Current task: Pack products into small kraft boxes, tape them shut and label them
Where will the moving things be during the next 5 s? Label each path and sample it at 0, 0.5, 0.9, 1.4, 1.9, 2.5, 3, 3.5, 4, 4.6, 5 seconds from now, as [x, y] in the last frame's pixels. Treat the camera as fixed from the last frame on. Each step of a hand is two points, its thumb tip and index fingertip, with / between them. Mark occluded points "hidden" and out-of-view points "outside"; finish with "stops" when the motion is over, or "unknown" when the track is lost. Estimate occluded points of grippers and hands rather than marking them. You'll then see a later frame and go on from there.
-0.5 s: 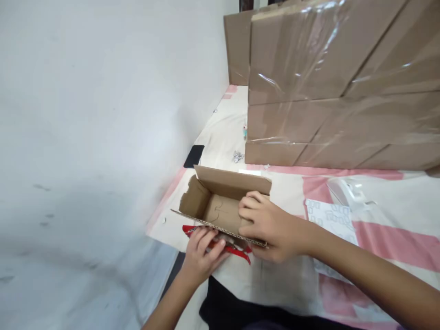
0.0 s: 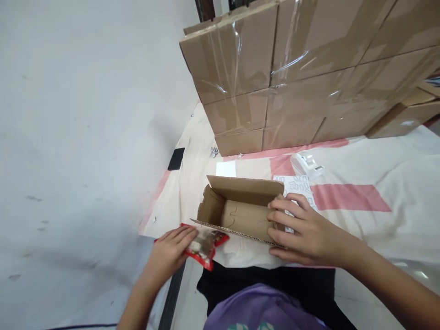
small kraft box: [241, 211] [246, 192] [245, 204] [240, 206] stops
red snack packet: [203, 244] [225, 229] [250, 214] [241, 206] stops
right hand: [271, 246]/[273, 238] [270, 244]/[278, 235] [270, 237]/[282, 230] [267, 233]/[263, 214] [275, 212]/[275, 192] [279, 213]/[268, 201] [277, 214]/[266, 208] [280, 211]/[270, 205] [323, 157]/[319, 165] [312, 160]/[319, 160] [315, 166]/[327, 173]

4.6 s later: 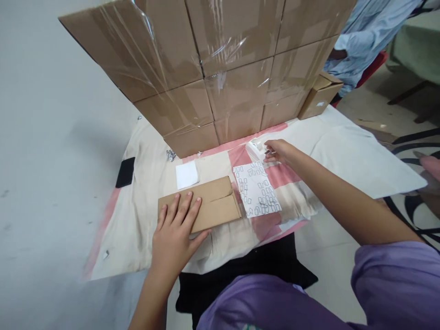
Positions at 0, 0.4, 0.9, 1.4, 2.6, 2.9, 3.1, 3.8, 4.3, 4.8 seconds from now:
small kraft box: [201, 207] [200, 207] [200, 208] [200, 208] [187, 215] [192, 210] [193, 209] [197, 208] stops
piece of clear tape: hidden hidden hidden hidden hidden [165, 222] [181, 212] [191, 210] [194, 206] [195, 206]
left hand: [206, 225]/[200, 197] [206, 225]/[200, 197] [205, 224]/[199, 197] [206, 223]/[200, 196] [195, 265]/[201, 268] [187, 217]/[191, 218] [192, 207]/[197, 206] [201, 203]/[203, 204] [201, 200]/[201, 181] [204, 210]/[201, 189]
right hand: [262, 145]/[267, 144] [265, 150]/[274, 154] [265, 150]/[274, 158] [265, 154]/[274, 159] [223, 209]/[225, 175] [213, 201]/[204, 187] stops

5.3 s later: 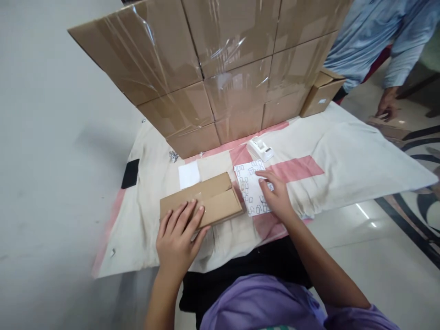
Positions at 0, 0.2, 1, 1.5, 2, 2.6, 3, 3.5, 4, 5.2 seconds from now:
small kraft box: [202, 204] [202, 205] [201, 204] [201, 203] [200, 201] [194, 210] stops
left hand: [204, 223]/[203, 207] [204, 222]/[204, 208] [204, 222]/[205, 206] [204, 221]/[204, 205] [205, 221]/[204, 204] [224, 234]/[229, 224] [276, 213]/[276, 197] [275, 216]/[275, 198] [275, 216]/[275, 199] [272, 211]/[278, 205]
right hand: [261, 180]/[254, 175] [273, 175]/[265, 171] [269, 174]/[269, 175] [263, 168]/[256, 164] [255, 168]/[251, 167] [257, 167]/[252, 166] [256, 167]/[253, 167] [256, 164]/[253, 163] [257, 162]/[253, 161] [261, 156]/[261, 165]

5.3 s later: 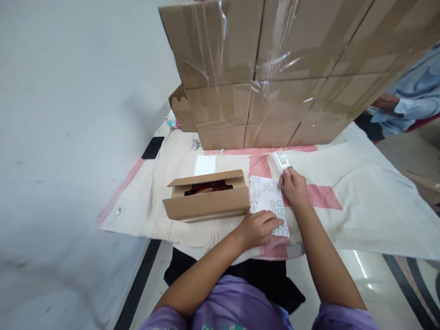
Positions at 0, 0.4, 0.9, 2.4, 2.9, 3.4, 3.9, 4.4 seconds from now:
small kraft box: [208, 196] [209, 198] [218, 196] [213, 197] [213, 199] [215, 199] [213, 197] [211, 197]
small white label sticker: [285, 171] [281, 172] [236, 179] [249, 188] [249, 189] [263, 189] [255, 197] hidden
left hand: [276, 226]/[283, 224] [209, 206]/[204, 191] [206, 183]/[208, 189] [215, 217]/[219, 195] stops
right hand: [285, 170]/[282, 182] [284, 169]/[277, 178] [240, 175]/[231, 180] [253, 186]/[248, 191] [251, 193]/[249, 191] [263, 195]/[260, 186] [257, 203]/[254, 199] [254, 204]/[252, 202]

